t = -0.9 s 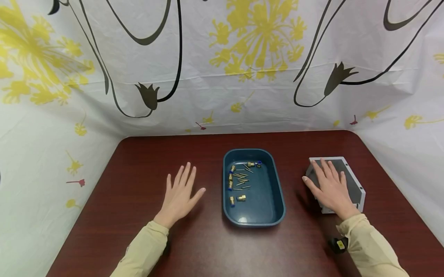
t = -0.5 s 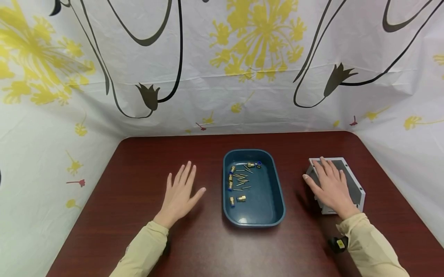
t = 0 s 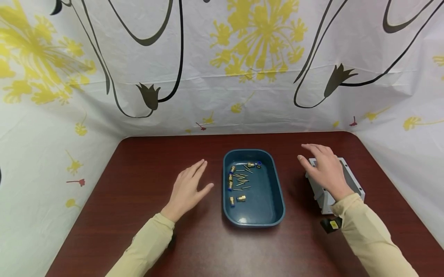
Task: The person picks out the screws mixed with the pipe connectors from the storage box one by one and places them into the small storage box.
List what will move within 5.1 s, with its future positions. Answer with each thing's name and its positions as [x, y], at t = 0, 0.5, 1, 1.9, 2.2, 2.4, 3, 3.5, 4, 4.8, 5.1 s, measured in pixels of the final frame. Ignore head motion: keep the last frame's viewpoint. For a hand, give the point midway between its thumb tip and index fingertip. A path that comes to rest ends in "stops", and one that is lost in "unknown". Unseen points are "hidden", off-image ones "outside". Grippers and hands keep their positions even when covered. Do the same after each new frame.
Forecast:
small brass screw: hidden hidden hidden hidden hidden hidden [238, 175] [240, 176] [241, 173] [244, 164] [250, 162]
left hand: [213, 173] [225, 179] [232, 186] [232, 188] stops
right hand: [305, 152] [279, 146] [255, 153] [245, 171] [246, 173] [246, 174] [244, 176] [244, 177] [246, 173] [249, 165] [254, 162]

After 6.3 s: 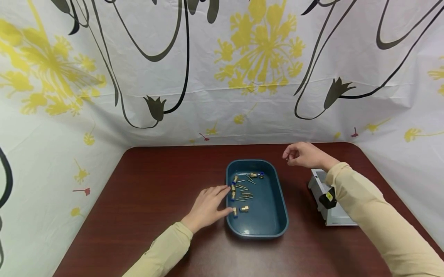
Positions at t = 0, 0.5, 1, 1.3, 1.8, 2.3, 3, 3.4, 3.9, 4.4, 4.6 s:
small brass screw: [287, 161] [307, 161] [323, 166] [328, 170] [330, 178] [329, 181] hidden hidden hidden hidden hidden
right hand: [290, 161] [310, 161] [326, 166] [332, 170] [333, 178] [332, 181] [328, 173] [316, 167] [285, 165] [258, 172] [252, 176]

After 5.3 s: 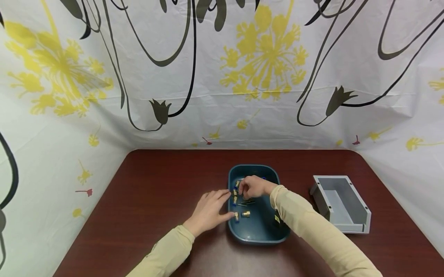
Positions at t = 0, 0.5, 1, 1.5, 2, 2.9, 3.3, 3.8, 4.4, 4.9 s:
small brass screw: [242, 205] [242, 205] [241, 204] [241, 204] [241, 203] [248, 183] [258, 176] [279, 170] [311, 170] [330, 172]
right hand: [247, 195] [246, 202] [245, 204] [245, 204] [245, 203] [253, 183] [262, 175] [284, 171] [317, 169] [335, 172]

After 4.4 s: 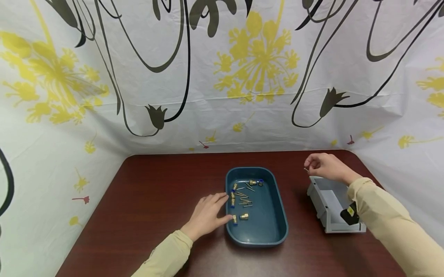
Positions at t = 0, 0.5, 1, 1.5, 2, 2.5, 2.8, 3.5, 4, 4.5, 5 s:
small brass screw: [306, 170] [324, 172] [330, 178] [329, 184] [332, 194] [336, 204] stops
right hand: [312, 170] [330, 172] [335, 177] [334, 184] [331, 186] [315, 173] [293, 166] [253, 176] [245, 185] [244, 190] [242, 193]

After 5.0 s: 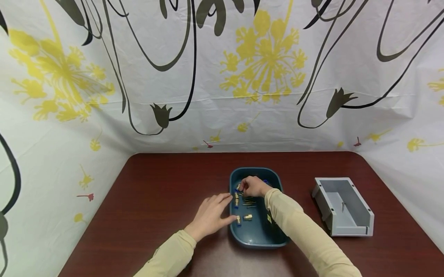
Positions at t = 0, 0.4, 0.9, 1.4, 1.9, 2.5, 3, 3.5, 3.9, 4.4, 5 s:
small brass screw: [243, 194] [243, 193] [243, 192] [247, 187] [252, 181] [261, 177] [271, 173] [285, 171] [298, 171] [316, 175] [329, 183]
right hand: [247, 194] [246, 194] [247, 193] [252, 188] [256, 181] [265, 177] [276, 173] [289, 172] [303, 172] [320, 175] [333, 182]

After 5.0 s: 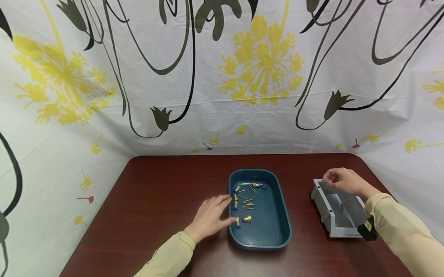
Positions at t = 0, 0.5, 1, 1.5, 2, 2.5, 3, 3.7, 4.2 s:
small brass screw: [327, 184] [331, 189] [331, 198] [331, 208] stops
right hand: [331, 183] [334, 188] [332, 185] [313, 179] [285, 175] [258, 180] [250, 188] [246, 195] [244, 195]

